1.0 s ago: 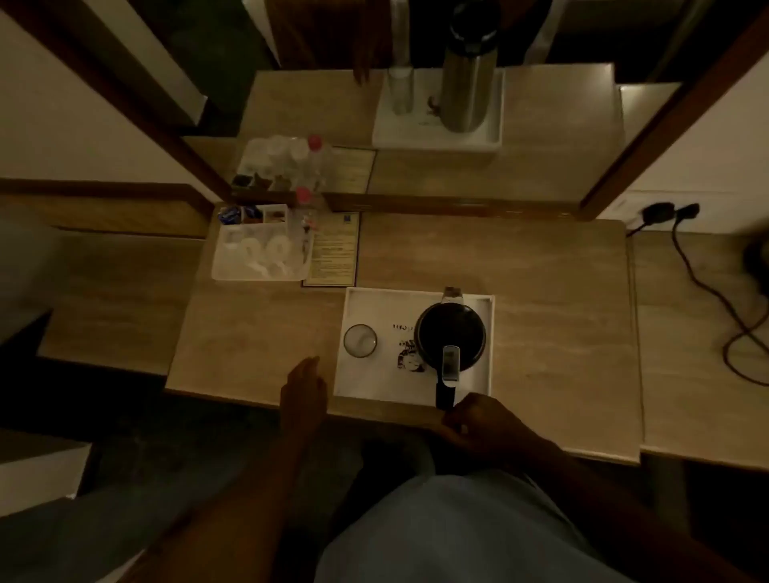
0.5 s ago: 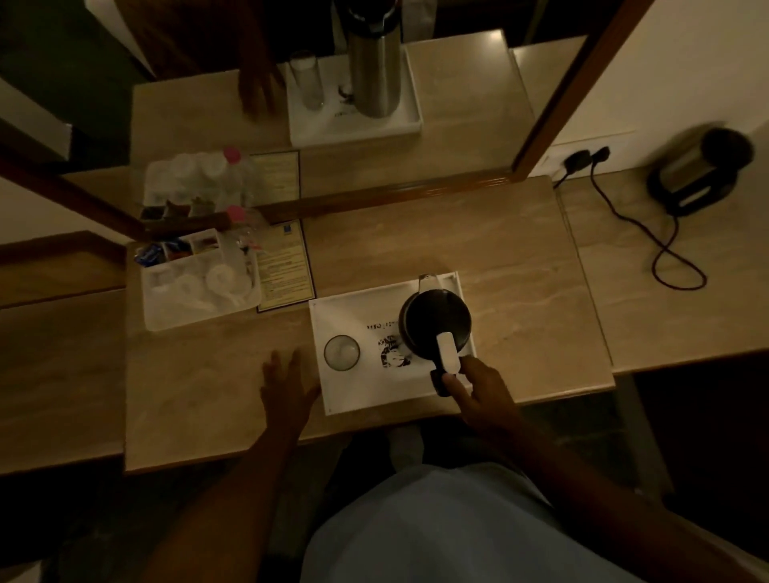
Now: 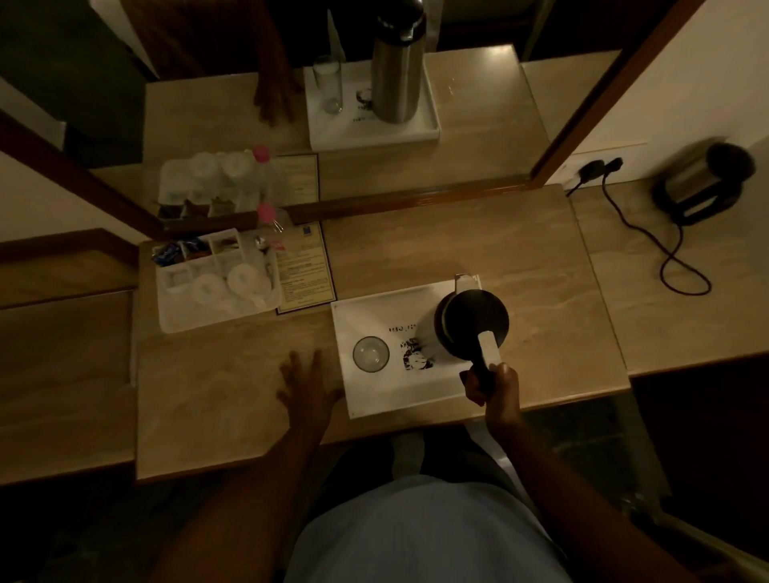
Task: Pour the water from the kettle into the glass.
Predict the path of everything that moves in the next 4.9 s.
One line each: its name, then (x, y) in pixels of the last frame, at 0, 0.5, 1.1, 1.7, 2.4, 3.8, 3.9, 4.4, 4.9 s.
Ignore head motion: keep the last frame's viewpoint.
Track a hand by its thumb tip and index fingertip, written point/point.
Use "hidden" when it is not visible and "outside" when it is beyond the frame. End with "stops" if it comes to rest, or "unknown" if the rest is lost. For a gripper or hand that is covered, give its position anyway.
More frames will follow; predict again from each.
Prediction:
steel kettle with black lid and silver lever: (471, 325) (458, 334) (433, 353) (432, 359) (440, 357) stops
right hand: (489, 359)/(477, 382) (492, 357)/(497, 387) (453, 340)/(478, 375) (418, 339)/(448, 368) (421, 341)/(446, 365) (411, 335)/(443, 360) stops

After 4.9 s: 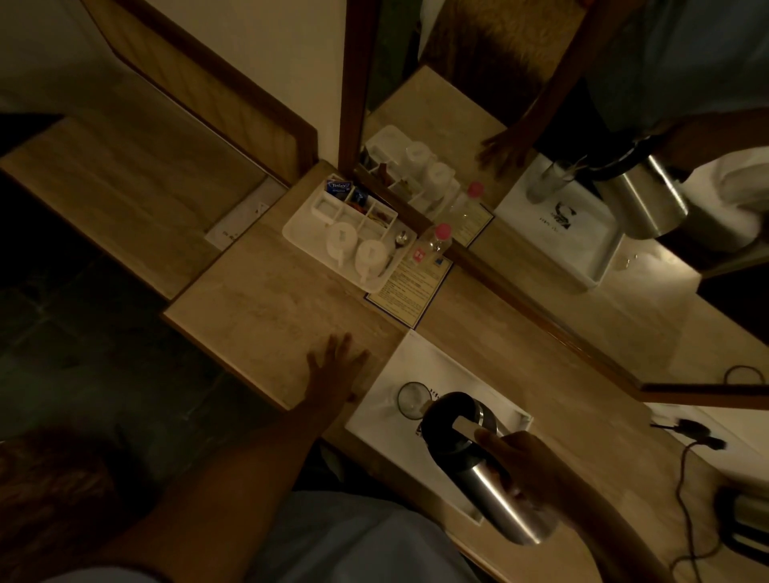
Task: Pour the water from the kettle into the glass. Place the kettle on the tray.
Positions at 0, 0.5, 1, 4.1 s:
steel kettle with black lid and silver lever: (484, 465) (485, 463) (484, 463) (512, 442)
right hand: (480, 429)/(490, 476) (481, 428)/(490, 475) (480, 427)/(489, 472) (490, 492)/(503, 506)

